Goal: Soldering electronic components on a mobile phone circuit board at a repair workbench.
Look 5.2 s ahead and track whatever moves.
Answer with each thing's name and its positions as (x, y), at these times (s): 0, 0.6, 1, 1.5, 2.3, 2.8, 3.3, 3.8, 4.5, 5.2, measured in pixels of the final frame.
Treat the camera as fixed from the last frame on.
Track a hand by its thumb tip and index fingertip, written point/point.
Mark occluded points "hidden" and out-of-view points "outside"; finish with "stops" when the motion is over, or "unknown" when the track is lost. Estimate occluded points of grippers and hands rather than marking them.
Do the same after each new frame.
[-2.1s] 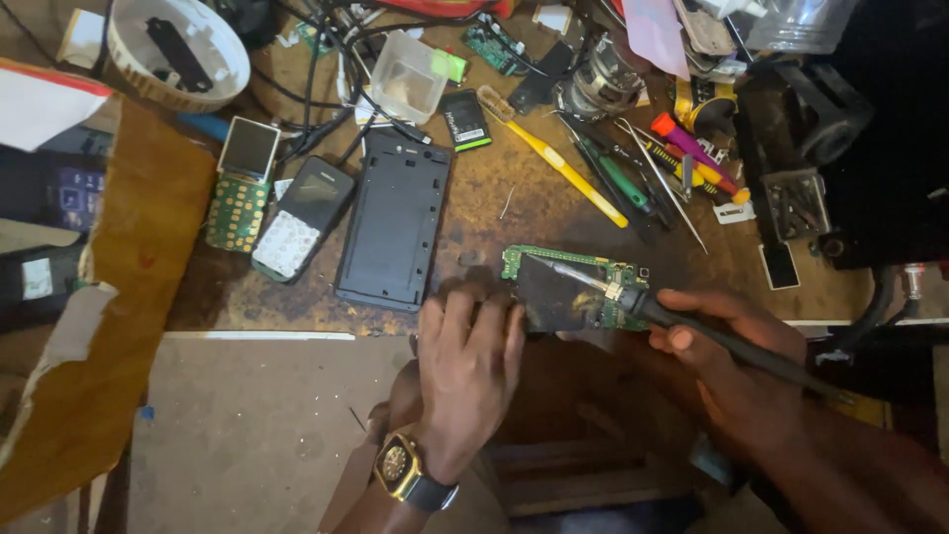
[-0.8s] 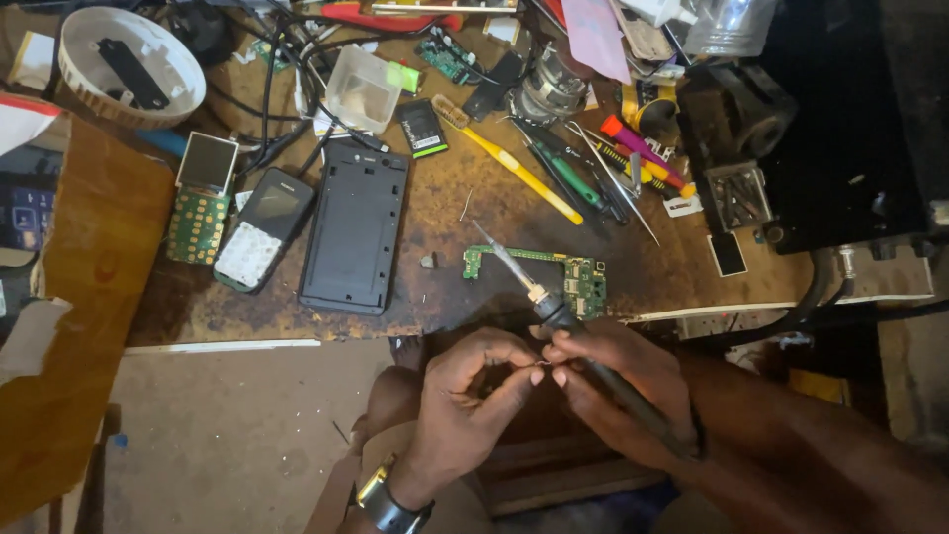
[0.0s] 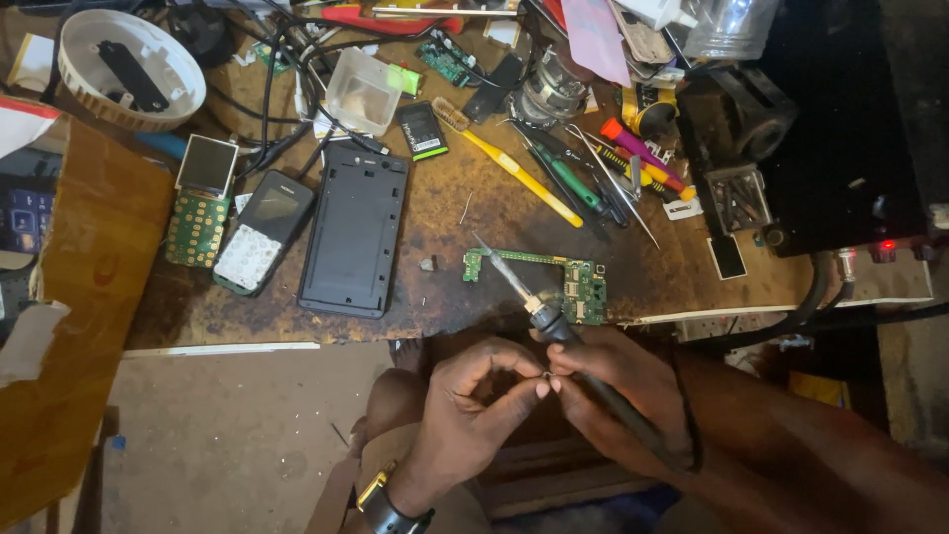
black-handled soldering iron: (566, 338) (568, 342) (575, 337) (565, 339) (567, 341) (563, 341) (564, 340) (596, 320) (591, 325) (533, 389)
curled piece of solder wire: (547, 374) (547, 375) (544, 373) (543, 379) (544, 380) (544, 381) (544, 383) hidden hidden (449, 306)
left hand: (548, 382)/(540, 379) (548, 385)/(547, 373) (544, 383)/(537, 358) (544, 386)/(528, 385) (546, 387)/(524, 391) (535, 390)/(528, 390) (537, 389)/(528, 391) (513, 369)/(521, 370) (447, 324)/(447, 316) (566, 442)/(566, 446)
right hand: (561, 389)/(555, 356) (562, 389)/(558, 357) (561, 379)/(565, 350) (560, 389)/(555, 356) (564, 393)/(560, 356) (562, 387)/(551, 361) (560, 386)/(550, 357) (593, 361)/(595, 328) (597, 369)/(598, 331) (580, 491)/(557, 376)

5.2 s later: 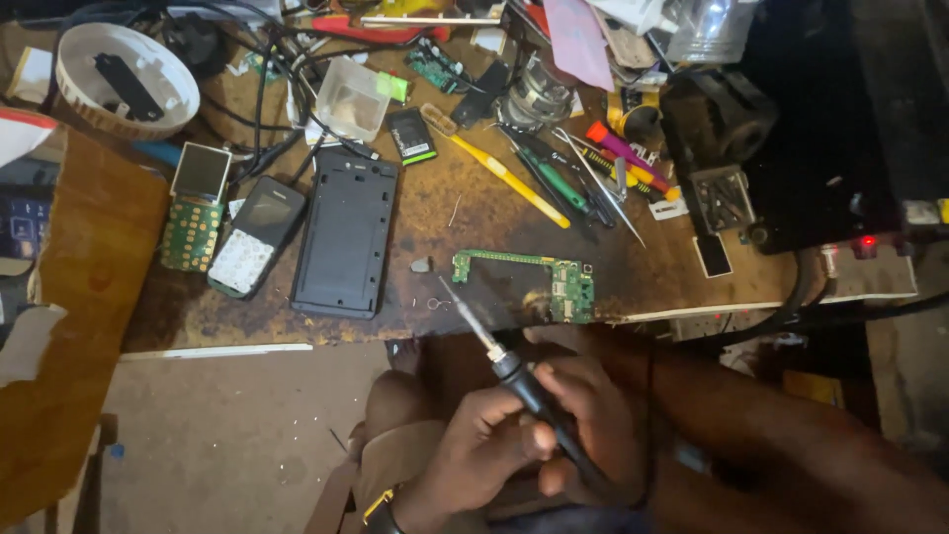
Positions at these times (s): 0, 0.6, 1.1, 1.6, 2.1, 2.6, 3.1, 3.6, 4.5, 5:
black-handled soldering iron: (519, 383) (449, 348) (457, 352) (463, 351) (463, 348) stops
left hand: (550, 433)/(552, 438) (479, 372)/(483, 384) (480, 375)/(486, 380) (487, 368)/(492, 377) (485, 368)/(490, 374) (487, 367)/(489, 373) (484, 363)/(489, 369) stops
right hand: (563, 480)/(542, 370) (488, 515)/(487, 507) (530, 432)/(542, 435) (542, 395)/(551, 390) (571, 343)/(576, 342) (595, 312)/(600, 304) (603, 292)/(609, 284) (607, 288)/(609, 276) (721, 240)/(712, 218) (728, 239)/(721, 224)

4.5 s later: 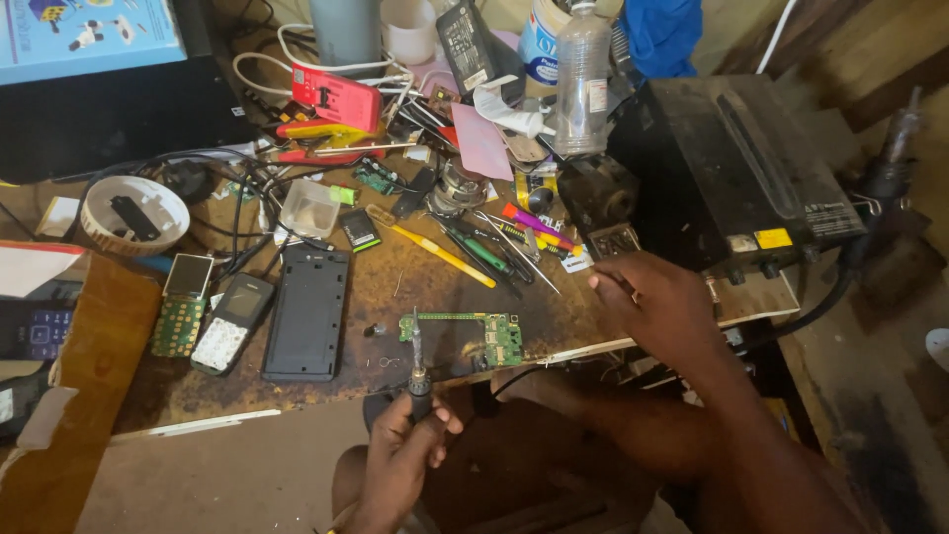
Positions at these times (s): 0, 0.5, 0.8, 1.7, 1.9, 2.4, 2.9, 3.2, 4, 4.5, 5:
black-handled soldering iron: (420, 396) (421, 398) (424, 400) (433, 398) (424, 393) (398, 377) (410, 385) (412, 388) stops
left hand: (441, 407)/(444, 416) (443, 411)/(444, 416) (445, 413)/(447, 417) (451, 408)/(457, 410) (447, 404)/(448, 403) (423, 395)/(428, 411) (440, 392)/(447, 417) (442, 396)/(447, 412) stops
right hand: (599, 282)/(595, 267) (604, 281)/(602, 271) (619, 280)/(618, 266) (837, 372)/(833, 374) (811, 375)/(832, 366) (799, 386)/(824, 400) (814, 379)/(866, 401) (798, 390)/(878, 390) (811, 392)/(837, 377) (814, 393)/(835, 378) (823, 396)/(823, 382)

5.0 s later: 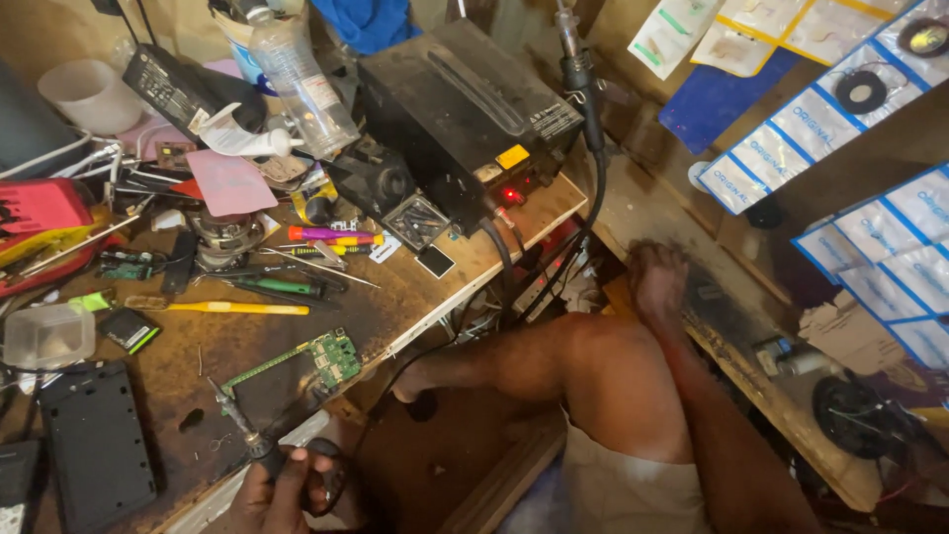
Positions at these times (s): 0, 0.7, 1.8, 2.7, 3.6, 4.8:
black-handled soldering iron: (268, 455) (329, 462) (317, 478) (367, 464) (366, 457) (367, 454)
L-shaped green circuit board: (326, 353) (326, 353) (326, 353) (307, 349) (245, 318) (245, 318)
left hand: (300, 448)/(305, 454) (362, 465)/(367, 480) (348, 471)/(374, 495) (376, 469)/(400, 469) (367, 454)/(399, 464) (370, 453)/(394, 469)
right hand: (638, 262)/(635, 251) (348, 379)/(319, 371) (330, 387)/(315, 383) (349, 371)/(339, 376) (332, 356)/(325, 361) (319, 342)/(313, 343)

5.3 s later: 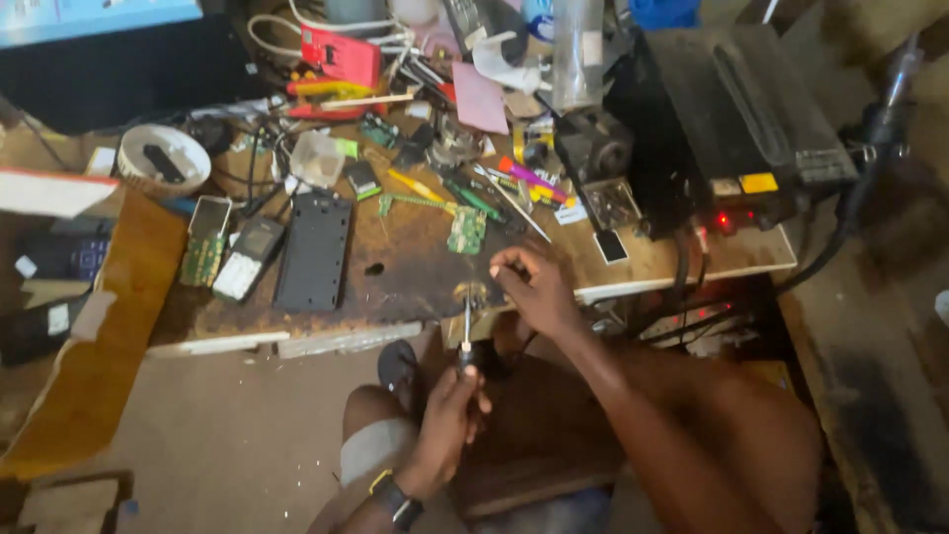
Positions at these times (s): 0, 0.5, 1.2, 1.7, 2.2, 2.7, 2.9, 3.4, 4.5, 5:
left hand: (470, 367)/(478, 387) (471, 378)/(482, 391) (473, 376)/(492, 393) (468, 376)/(486, 387) (469, 378)/(487, 390) (462, 377)/(486, 390) (464, 375)/(489, 390) (470, 376)/(490, 381) (484, 378)/(484, 390) (484, 382)/(496, 384)
right hand: (497, 267)/(495, 269) (503, 295)/(497, 291) (483, 287)/(480, 287) (488, 292)/(484, 293) (486, 295)/(481, 292) (488, 297)/(482, 290) (486, 291)/(484, 288) stops

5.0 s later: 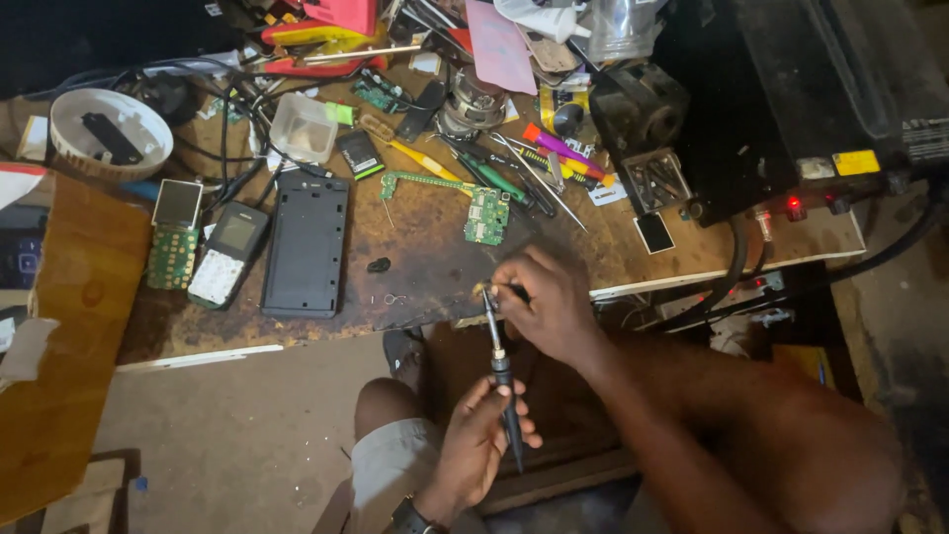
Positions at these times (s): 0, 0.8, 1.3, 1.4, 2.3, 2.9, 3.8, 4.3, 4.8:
black-handled soldering iron: (503, 377) (501, 375) (499, 375) (501, 374) (502, 375) (503, 372) hidden hidden (506, 357)
small metal blade: (491, 298) (494, 300) (491, 299) (491, 299) (496, 302) (496, 300) (519, 286) (516, 288) (507, 286)
left hand: (507, 388)/(520, 389) (519, 389)/(508, 396) (516, 387)/(501, 394) (519, 386)/(503, 393) stops
right hand: (505, 288)/(504, 287) (503, 290)/(502, 289) (501, 288)/(501, 288) (499, 288)/(501, 288) (508, 289)/(507, 290) (503, 287)/(504, 287) (523, 270)/(527, 263) (519, 274)/(523, 268) (513, 275)/(515, 270)

